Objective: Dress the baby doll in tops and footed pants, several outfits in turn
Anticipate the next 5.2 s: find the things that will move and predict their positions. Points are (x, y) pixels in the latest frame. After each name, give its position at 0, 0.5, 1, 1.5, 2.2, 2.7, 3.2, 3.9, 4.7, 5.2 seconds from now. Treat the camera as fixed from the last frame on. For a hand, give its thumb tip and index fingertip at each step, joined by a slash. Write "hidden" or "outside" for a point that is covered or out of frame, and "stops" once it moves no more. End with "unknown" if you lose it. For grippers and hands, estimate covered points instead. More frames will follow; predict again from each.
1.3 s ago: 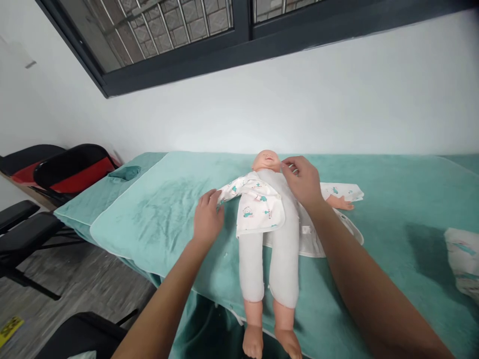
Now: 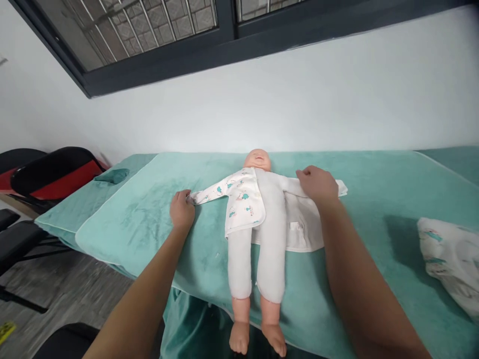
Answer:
baby doll: (262, 231) (262, 231) (249, 222) (252, 227) (258, 223) (251, 230) stops
white printed baby top: (253, 203) (293, 212) (292, 213) (304, 209) (267, 194) (257, 200) (251, 199) (249, 203) stops
left hand: (189, 199)/(191, 193) (282, 182)/(293, 174) (279, 172)/(286, 169) (282, 179)/(286, 169) (266, 165)/(271, 164) (251, 173)/(248, 167) (235, 227)/(237, 224) (235, 174)/(238, 175) (242, 162)/(244, 165) (246, 163)/(247, 165)
right hand: (301, 173)/(302, 179) (331, 181)/(328, 184) (310, 180)/(314, 184) (321, 166)/(312, 172) (285, 205)/(271, 176) (289, 186)/(279, 180) (268, 194)/(273, 205) (247, 166)/(256, 173) (250, 163)/(251, 166) (252, 166)/(251, 165)

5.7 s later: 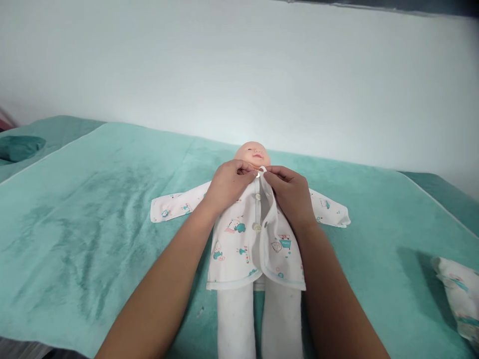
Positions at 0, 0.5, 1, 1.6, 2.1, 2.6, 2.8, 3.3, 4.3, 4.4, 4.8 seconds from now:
left hand: (258, 172)/(257, 178) (258, 170)/(256, 174) (262, 174)/(258, 169) (253, 176)/(257, 166) (245, 174)/(257, 173) (242, 174)/(257, 173) (246, 172)/(255, 170) (260, 198)/(255, 201) (262, 194)/(257, 198) stops
right hand: (267, 176)/(260, 174) (263, 178)/(258, 172) (257, 185)/(257, 177) (261, 176)/(265, 170) (267, 178)/(261, 178) (269, 180)/(258, 176) (269, 174)/(268, 182) (261, 196)/(268, 208) (263, 192)/(264, 199) stops

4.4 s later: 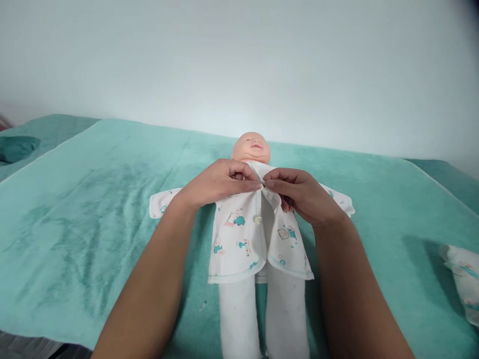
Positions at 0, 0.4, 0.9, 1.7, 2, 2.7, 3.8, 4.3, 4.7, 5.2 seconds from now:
left hand: (263, 185)/(257, 191) (263, 186)/(255, 188) (261, 185)/(256, 185) (262, 185)/(252, 184) (260, 190)/(252, 184) (256, 185)/(258, 183) (258, 188)/(252, 191) (261, 197)/(256, 191) (260, 195)/(256, 192) (259, 189)/(255, 190)
right hand: (264, 183)/(266, 191) (265, 185)/(263, 189) (265, 189)/(262, 186) (261, 192)/(258, 189) (259, 194)/(259, 189) (261, 190)/(261, 187) (260, 200)/(268, 204) (262, 199)/(268, 206) (265, 195)/(268, 198) (263, 184)/(266, 188)

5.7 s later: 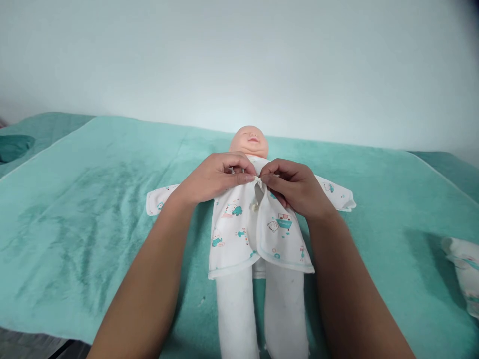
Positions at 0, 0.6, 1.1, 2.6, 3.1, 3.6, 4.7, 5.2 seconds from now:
white printed baby top: (256, 216) (254, 216) (250, 216) (247, 210) (243, 210) stops
white printed footed pants: (464, 271) (464, 271) (464, 271) (464, 271) (464, 271) outside hidden hidden
left hand: (256, 177)/(254, 182) (256, 180)/(248, 174) (248, 169)/(246, 166) (250, 158)/(247, 158) (245, 157)/(246, 157) (339, 300)/(342, 267) unknown
right hand: (261, 178)/(263, 183) (258, 176)/(260, 182) (275, 164)/(277, 168) (287, 149)/(285, 155) (399, 206)/(406, 193) outside/(461, 306) unknown

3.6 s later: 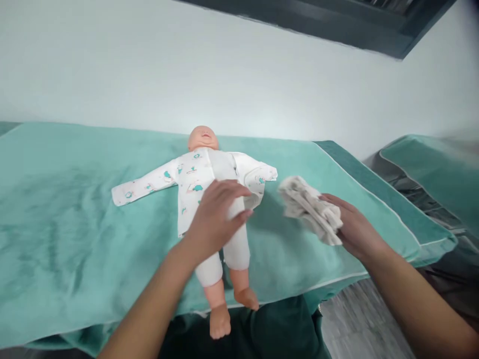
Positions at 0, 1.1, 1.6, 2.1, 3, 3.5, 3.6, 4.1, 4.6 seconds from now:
white printed footed pants: (311, 209) (226, 232) (196, 270) hidden hidden hidden hidden hidden hidden
left hand: (248, 209)/(250, 194) (190, 269)/(176, 217) (116, 250)/(140, 248) unknown
right hand: (316, 203)/(312, 207) (261, 214)/(238, 199) (268, 225)/(258, 201) unknown

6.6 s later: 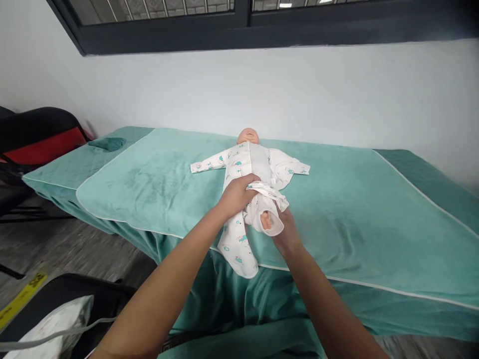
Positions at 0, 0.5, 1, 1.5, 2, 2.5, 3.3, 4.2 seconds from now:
baby doll: (253, 177) (242, 178) stops
white printed footed pants: (251, 219) (255, 223) (250, 217) (244, 209) (241, 205) stops
left hand: (256, 191)/(263, 188) (248, 216)/(260, 199) (250, 198)/(250, 196) (250, 187)/(248, 186) (243, 192)/(245, 193) (244, 182)/(248, 181) (240, 170)/(244, 180) (240, 174)/(245, 173)
right hand: (269, 202)/(262, 195) (262, 216)/(264, 206) (276, 206)/(277, 202) (274, 192)/(273, 181) (257, 188)/(262, 187) (251, 181)/(246, 181) (253, 184)/(250, 184) (246, 182)/(241, 179)

